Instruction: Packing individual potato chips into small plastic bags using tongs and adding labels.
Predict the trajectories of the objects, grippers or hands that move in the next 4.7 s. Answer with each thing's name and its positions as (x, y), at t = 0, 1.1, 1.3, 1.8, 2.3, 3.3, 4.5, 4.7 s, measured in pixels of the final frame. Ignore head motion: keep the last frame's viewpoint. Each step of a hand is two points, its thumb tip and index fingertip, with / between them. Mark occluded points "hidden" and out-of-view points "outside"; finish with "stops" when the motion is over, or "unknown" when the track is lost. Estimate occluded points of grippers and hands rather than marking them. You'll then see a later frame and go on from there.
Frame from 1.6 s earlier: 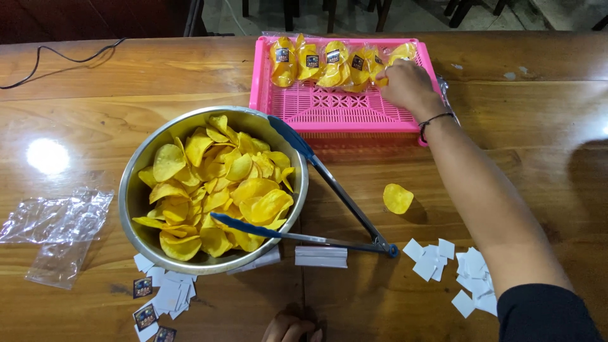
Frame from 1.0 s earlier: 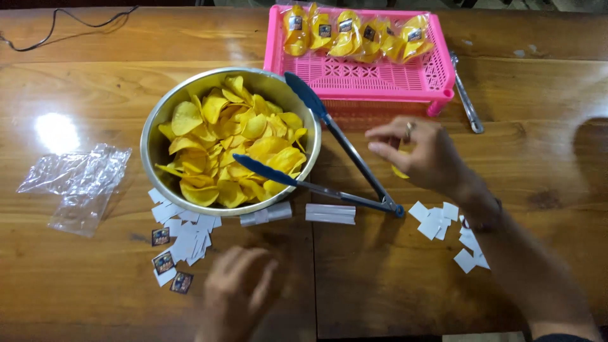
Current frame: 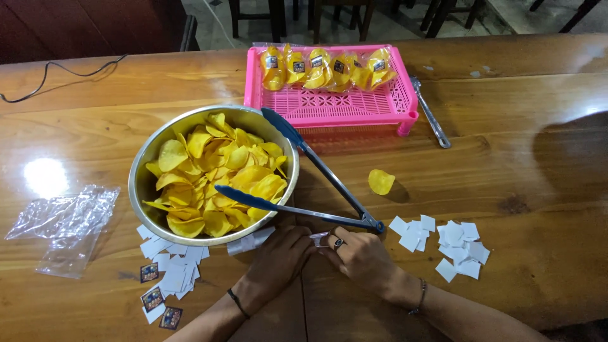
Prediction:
small clear plastic bag: hidden (320, 242) (319, 242) (320, 243) (319, 247) (318, 254) (341, 259) (331, 266)
left hand: (315, 250)/(312, 245) (316, 251)/(314, 240) (314, 249)/(313, 243) (314, 252)/(316, 243) (310, 250)/(313, 242) (308, 254)/(313, 244) (303, 261)/(314, 243) (320, 278)/(312, 229)
right hand: (318, 250)/(331, 247) (327, 243)/(339, 247) (327, 242)/(346, 254) (326, 244)/(341, 250) (323, 248)/(334, 248) (331, 257)/(336, 257) (365, 239)/(357, 258) (347, 248)/(353, 269)

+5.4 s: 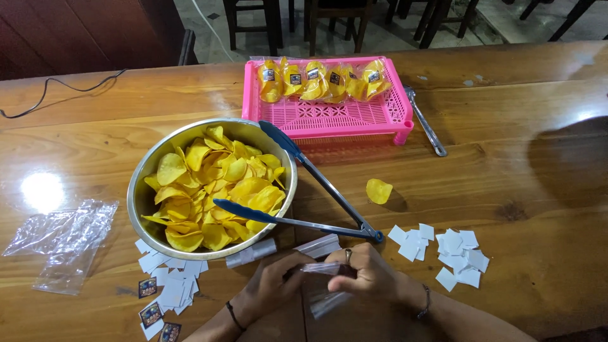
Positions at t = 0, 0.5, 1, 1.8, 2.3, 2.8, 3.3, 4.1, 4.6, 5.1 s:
small clear plastic bag: (325, 288) (317, 280) (317, 278) (326, 238) (336, 222) (339, 231) (318, 304) (303, 290) (318, 291) (318, 280)
left hand: (309, 269)/(315, 265) (303, 260)/(308, 257) (294, 248)/(301, 257) (292, 244)/(302, 254) (291, 243)/(305, 255) (293, 248)/(307, 257) (324, 302)/(326, 275) (311, 270)/(309, 266) (314, 281)/(308, 271) (318, 281)/(309, 261)
right hand: (330, 287)/(327, 277) (320, 286)/(327, 285) (320, 294)/(326, 291) (370, 219)/(371, 205) (383, 201)/(386, 200) (391, 198)/(394, 212) (336, 270)/(347, 273) (326, 289)/(316, 237) (312, 285)/(321, 294) (319, 276)/(320, 280)

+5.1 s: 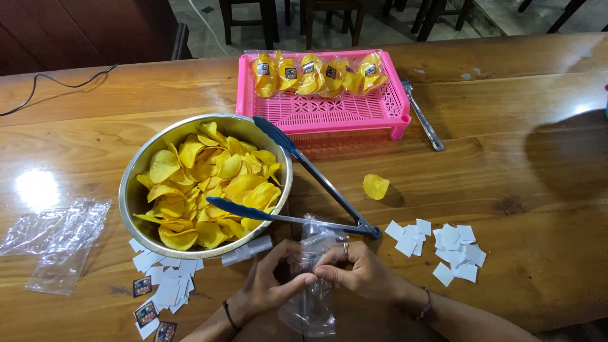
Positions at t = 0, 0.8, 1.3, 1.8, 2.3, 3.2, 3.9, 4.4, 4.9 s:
small clear plastic bag: (313, 277) (312, 261) (316, 257) (326, 264) (323, 263) (322, 262) (321, 274) (308, 295) (291, 302)
left hand: (314, 278)/(304, 258) (300, 259)/(302, 259) (302, 260)/(305, 260) (313, 273)/(309, 274) (311, 270)/(308, 270) (308, 266)/(305, 267) (304, 264)/(301, 270) (295, 273)/(314, 279) (291, 273)/(325, 296)
right hand: (315, 273)/(316, 277) (314, 268)/(323, 275) (346, 242)/(335, 236) (357, 231)/(354, 242) (351, 239)/(347, 243) (348, 241)/(349, 232) (355, 248)/(359, 247) (344, 260)/(343, 258) (323, 267)/(324, 264)

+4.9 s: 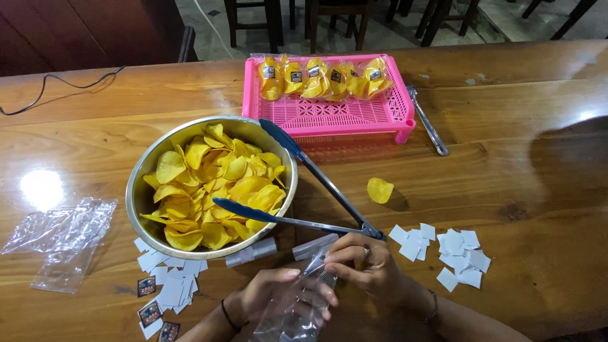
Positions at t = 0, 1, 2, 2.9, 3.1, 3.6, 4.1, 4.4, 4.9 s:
blue-tipped metal tongs: (321, 179) (321, 179) (320, 179) (295, 142) (277, 134) (301, 136) (380, 152) (396, 179) (383, 194)
small clear plastic bag: (296, 304) (289, 310) (294, 308) (292, 311) (291, 312) (297, 301) (282, 298) (281, 298) (278, 304)
yellow potato chip: hidden hidden hidden hidden hidden (196, 144) (283, 163) (303, 217) (298, 244)
left hand: (296, 274)/(330, 298) (311, 311)/(327, 296) (305, 304)/(332, 288) (305, 305)/(327, 289) (305, 306)/(327, 290) (300, 292)/(325, 281) (286, 281)/(314, 267) (276, 285)/(312, 268) (277, 286)/(314, 271)
right hand: (328, 269)/(329, 266) (328, 283)/(321, 280) (320, 239)/(346, 173) (314, 138)/(305, 125) (295, 127)/(275, 120) (320, 147)/(323, 121) (409, 158)/(391, 144) (424, 178)/(405, 166) (410, 191)/(392, 181)

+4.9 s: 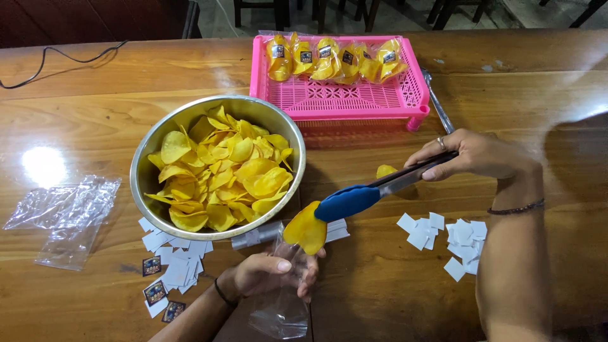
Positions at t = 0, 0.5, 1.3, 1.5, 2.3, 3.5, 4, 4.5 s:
blue-tipped metal tongs: (397, 181) (390, 190) (392, 191) (400, 164) (340, 151) (410, 160) (415, 165) (409, 177)
small clear plastic bag: (287, 287) (285, 283) (287, 285) (292, 283) (288, 269) stops
yellow potato chip: (306, 229) (303, 241) (298, 251) (296, 251) (282, 256) (291, 281) stops
yellow potato chip: hidden hidden (257, 173) (257, 173) (258, 175) (290, 197) (294, 199) (284, 209)
left hand: (287, 269)/(323, 256) (298, 266)/(325, 255) (304, 274)/(323, 260) (307, 285)/(321, 258) (308, 280)/(313, 243) (303, 264)/(312, 225) (302, 261)/(312, 223) (305, 255)/(313, 220)
right hand: (425, 179)/(406, 167) (424, 187)/(407, 171) (426, 194)/(409, 171) (432, 175)/(414, 143) (353, 158)/(354, 139) (441, 167)/(437, 142) (439, 173)/(437, 149) (431, 182)/(428, 161)

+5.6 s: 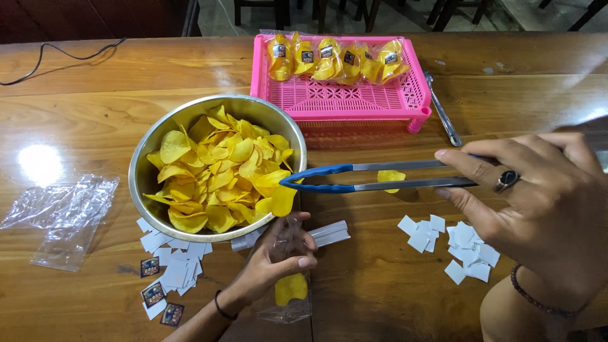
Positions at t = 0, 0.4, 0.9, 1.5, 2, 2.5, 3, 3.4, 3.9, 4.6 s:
blue-tipped metal tongs: (418, 175) (423, 163) (421, 157) (436, 174) (443, 191) (422, 210) (422, 218) (416, 218) (360, 125) (288, 158)
small clear plastic bag: (289, 270) (291, 284) (290, 287) (281, 243) (283, 244) (280, 248) (276, 248) (275, 248) (282, 246) (286, 250)
yellow potato chip: (291, 288) (291, 300) (290, 298) (275, 250) (277, 252) hidden hidden hidden (279, 261) (284, 258)
yellow potato chip: (283, 199) (288, 187) (284, 178) (281, 195) (283, 206) (279, 227) (277, 231) (281, 240) (285, 248) (290, 248)
left hand: (309, 260)/(308, 217) (314, 258)/(327, 249) (307, 246)/(325, 247) (302, 239)/(291, 215) (305, 239)/(288, 228) (300, 239)/(286, 213) (293, 237)/(282, 209) (291, 237)/(283, 208) (308, 256)/(291, 213) (313, 258)/(290, 218)
right hand: (448, 179)/(443, 156) (450, 166)/(449, 149) (449, 160)/(448, 143) (475, 183)/(480, 153) (482, 202)/(494, 169) (469, 222)/(475, 190) (474, 232)/(473, 199) (465, 230)/(465, 197) (365, 198)/(363, 176) (306, 233)/(312, 221)

